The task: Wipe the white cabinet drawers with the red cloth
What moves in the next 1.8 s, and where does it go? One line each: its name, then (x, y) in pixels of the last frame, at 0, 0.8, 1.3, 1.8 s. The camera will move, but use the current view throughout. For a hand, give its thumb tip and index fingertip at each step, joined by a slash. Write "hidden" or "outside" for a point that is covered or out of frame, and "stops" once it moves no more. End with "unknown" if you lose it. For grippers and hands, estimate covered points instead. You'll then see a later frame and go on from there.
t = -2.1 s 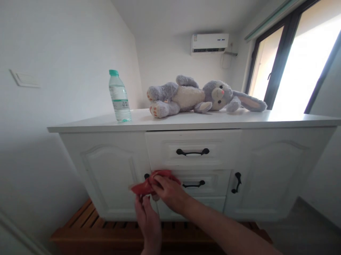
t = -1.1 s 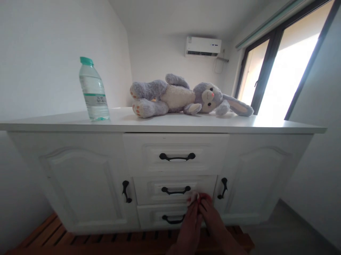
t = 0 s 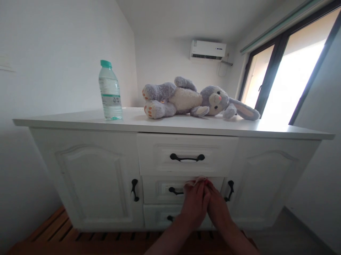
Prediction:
red and white cloth: (198, 182) (155, 189) (208, 197) (184, 211)
left hand: (208, 193)/(207, 181) (165, 198)/(165, 185) (179, 221)/(185, 214) (169, 224)/(169, 235)
right hand: (202, 193)/(197, 182) (166, 193)/(161, 188) (202, 189)/(199, 187) (185, 192)/(182, 192)

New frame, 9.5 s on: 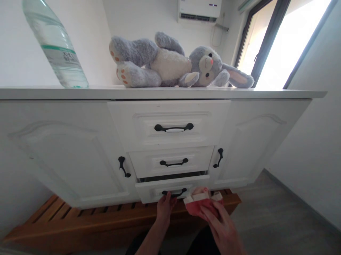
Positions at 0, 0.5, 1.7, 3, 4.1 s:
red and white cloth: (201, 203) (143, 184) (147, 192) (154, 191) (185, 187)
left hand: (171, 192)/(171, 194) (143, 210)/(144, 204) (138, 200)/(139, 194) (152, 197)/(152, 195) (166, 175)/(167, 174)
right hand: (208, 218)/(200, 206) (140, 195)/(138, 193) unknown

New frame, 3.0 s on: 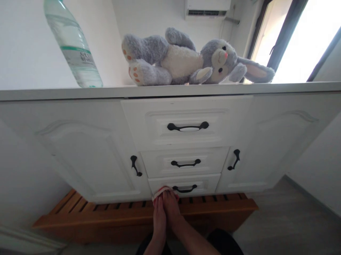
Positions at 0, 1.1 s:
red and white cloth: (164, 192) (198, 191)
left hand: (163, 198)/(163, 196) (178, 176)/(180, 175)
right hand: (162, 200)/(160, 195) (189, 198)/(185, 195)

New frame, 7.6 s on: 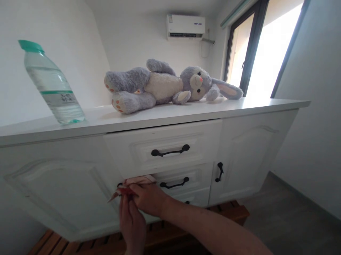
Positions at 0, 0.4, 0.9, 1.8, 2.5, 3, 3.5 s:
red and white cloth: (131, 187) (212, 169) (187, 193) (178, 175) (165, 194) (178, 176) hidden
left hand: (133, 199)/(129, 189) (215, 187)/(206, 174) (184, 208)/(181, 199) (177, 189)/(175, 175) (167, 213)/(163, 197) (174, 200)/(170, 182) (171, 223)/(169, 221)
right hand: (133, 197)/(128, 188) (213, 180)/(205, 173) (187, 202)/(178, 198) (178, 187)/(171, 180) (171, 202)/(163, 195) (178, 185)/(172, 181) unknown

